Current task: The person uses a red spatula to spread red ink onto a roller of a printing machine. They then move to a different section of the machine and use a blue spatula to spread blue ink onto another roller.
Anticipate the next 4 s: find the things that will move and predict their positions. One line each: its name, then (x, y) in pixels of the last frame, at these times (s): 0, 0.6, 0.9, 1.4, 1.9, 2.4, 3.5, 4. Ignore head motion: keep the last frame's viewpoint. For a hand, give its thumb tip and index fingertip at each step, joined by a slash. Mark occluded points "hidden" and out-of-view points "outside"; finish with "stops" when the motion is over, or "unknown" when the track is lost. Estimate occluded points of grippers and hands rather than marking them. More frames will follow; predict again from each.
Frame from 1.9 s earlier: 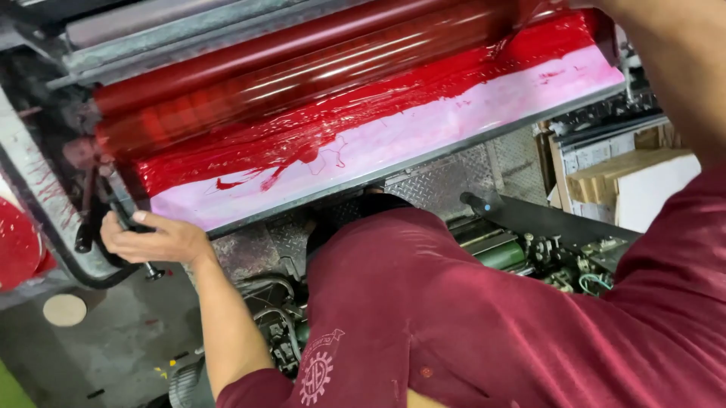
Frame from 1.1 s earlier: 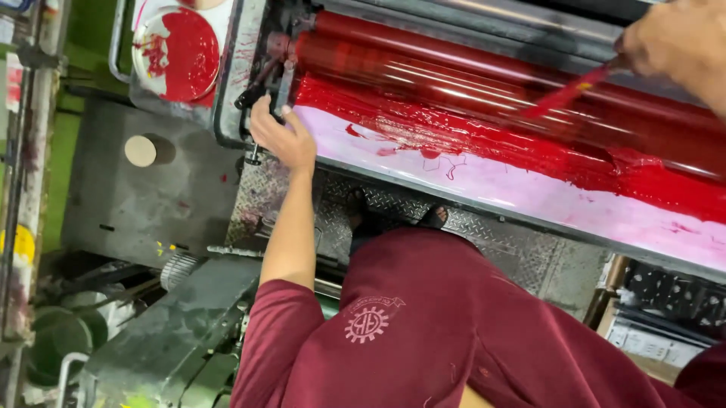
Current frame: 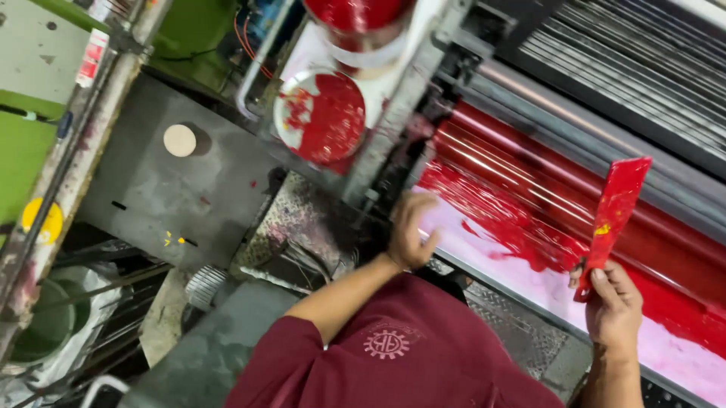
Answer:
red ink spatula: (607, 224) outside (537, 8) (608, 175) outside outside outside outside
left hand: (437, 229)/(431, 205) (306, 125)/(285, 96) (277, 49)/(248, 3) (315, 39)/outside (303, 78)/(281, 55) (447, 233)/(451, 216) (430, 296)/(423, 271) (377, 267)/(373, 247)
right hand: (597, 273)/(586, 266) (568, 9)/(567, 3) (558, 63)/(554, 62) (567, 231)/(567, 225) outside/(701, 404) outside outside (667, 340)/(647, 333)

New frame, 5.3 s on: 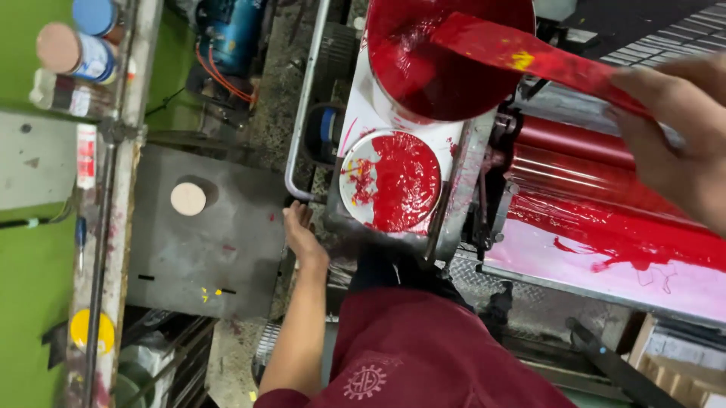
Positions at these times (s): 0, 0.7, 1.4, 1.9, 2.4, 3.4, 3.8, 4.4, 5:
red ink spatula: (533, 62) (474, 58) (446, 189) (440, 228) (407, 210) (368, 189) (363, 190) (368, 196) (368, 196)
left hand: (287, 210)/(297, 200) (297, 199)/(308, 187) (307, 189)/(319, 182) (303, 188)/(310, 179) (306, 180)/(318, 172) (334, 238)/(350, 239) (357, 248)/(360, 240) (489, 310)/(490, 300) (545, 293)/(561, 271)
right hand: (615, 115)/(615, 84) (518, 70)/(508, 39) (528, 253)/(549, 221) (486, 286)/(495, 262) (459, 267)/(457, 249) (358, 256)/(371, 250) (359, 269)/(369, 260) (528, 340)/(518, 330) (681, 396)/(669, 385)

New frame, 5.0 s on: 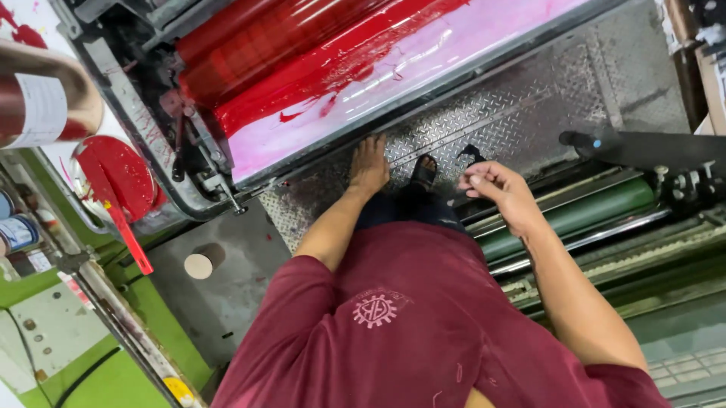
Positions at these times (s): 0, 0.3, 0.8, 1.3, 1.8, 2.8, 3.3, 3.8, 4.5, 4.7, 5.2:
metal safety grille guard: (420, 108) (398, 122) (374, 139) (399, 138) (484, 134) (451, 30) (424, 22) (399, 15) outside stops
left hand: (385, 164)/(381, 135) (393, 161)/(380, 124) (402, 167)/(378, 127) (399, 159)/(378, 140) (402, 155)/(392, 166) (268, 38)/(244, 79) unknown
right hand: (472, 181)/(465, 176) (491, 194)/(485, 187) (506, 200)/(499, 195) (560, 172)/(554, 170) (616, 135)/(633, 128) outside unknown

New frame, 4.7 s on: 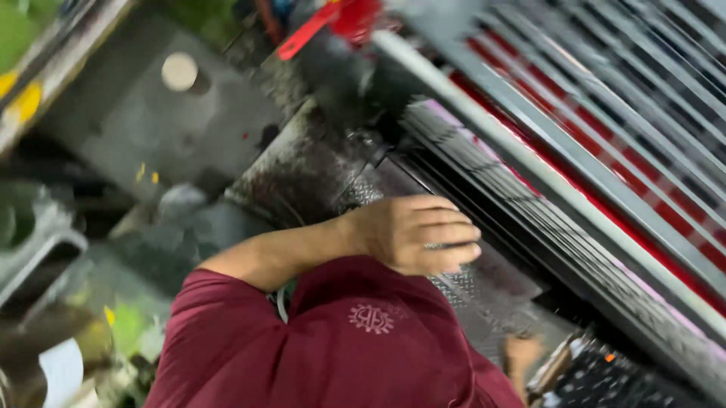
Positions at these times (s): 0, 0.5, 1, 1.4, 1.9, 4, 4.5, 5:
dark ink-stained rag: hidden hidden (259, 135) (259, 135) (259, 135) (259, 135) (145, 246) (102, 253)
left hand: (457, 266)/(472, 248) (341, 212)/(340, 195) (278, 159)/(276, 142) (160, 88)/(158, 88) (99, 15)/(93, 6) unknown
right hand: (516, 333)/(541, 333) (422, 240)/(422, 229) (312, 138)/(306, 130) (167, 25)/(165, 11) outside (125, 259)/(134, 259) (136, 251)/(148, 253) (103, 273)/(106, 266)

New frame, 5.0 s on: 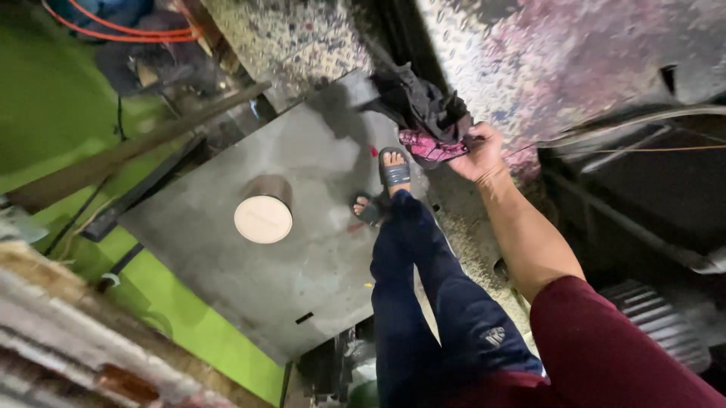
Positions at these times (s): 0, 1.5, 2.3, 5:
dark ink-stained rag: (427, 113) (506, 12) stops
right hand: (474, 128)/(459, 121) (511, 227)/(508, 202) unknown

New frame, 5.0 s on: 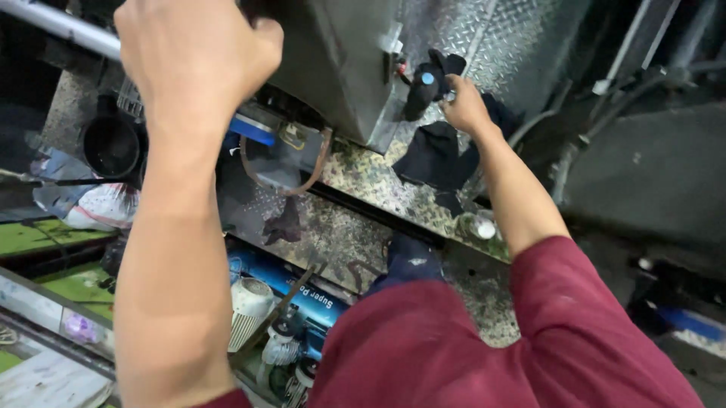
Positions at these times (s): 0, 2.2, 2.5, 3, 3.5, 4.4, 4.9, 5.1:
dark bottle with blue cap: (422, 90) outside outside outside outside outside outside outside
left hand: (249, 21)/(230, 4) outside outside outside outside outside outside outside
right hand: (444, 100)/(450, 72) outside outside outside outside outside outside outside

